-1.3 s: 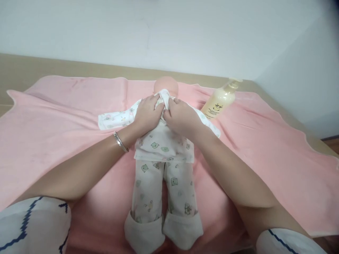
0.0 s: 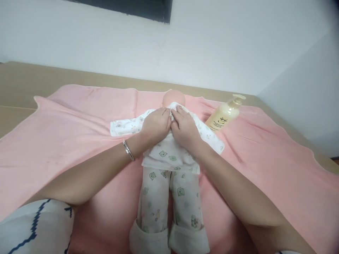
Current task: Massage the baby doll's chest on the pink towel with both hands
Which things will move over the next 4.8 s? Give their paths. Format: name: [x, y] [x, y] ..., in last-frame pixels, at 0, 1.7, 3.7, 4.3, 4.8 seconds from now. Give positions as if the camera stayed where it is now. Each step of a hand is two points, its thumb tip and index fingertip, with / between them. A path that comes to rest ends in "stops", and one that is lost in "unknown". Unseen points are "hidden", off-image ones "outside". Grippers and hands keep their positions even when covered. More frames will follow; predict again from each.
left hand: [168, 117]/[170, 116] [170, 141]/[172, 121] unknown
right hand: [176, 120]/[171, 108] [166, 148]/[162, 150] [160, 142]/[160, 145] [242, 83]/[237, 72] [232, 79]/[217, 89]

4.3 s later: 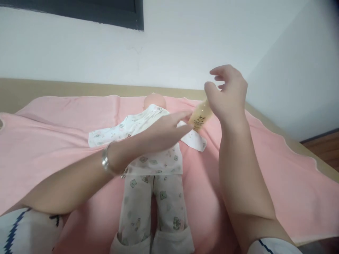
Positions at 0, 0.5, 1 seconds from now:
right hand: [209, 85]/[204, 76] [202, 81]/[193, 92] [200, 86]/[194, 99]

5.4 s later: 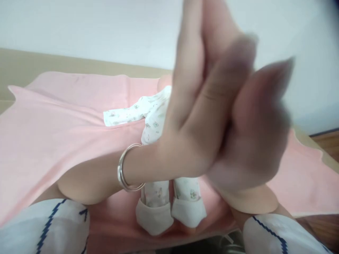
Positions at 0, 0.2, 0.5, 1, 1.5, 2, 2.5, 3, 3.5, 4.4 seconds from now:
baby doll in white printed pajamas: [158, 131] [158, 131] [158, 131] [169, 136] [168, 136] [168, 137] [169, 136] stops

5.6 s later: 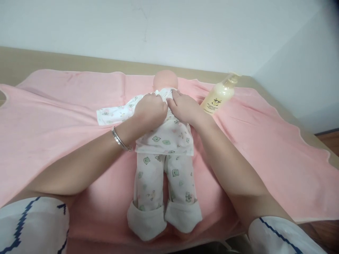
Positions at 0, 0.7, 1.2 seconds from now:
right hand: [169, 97]/[171, 95] [170, 100]/[172, 105] [170, 98]/[171, 100]

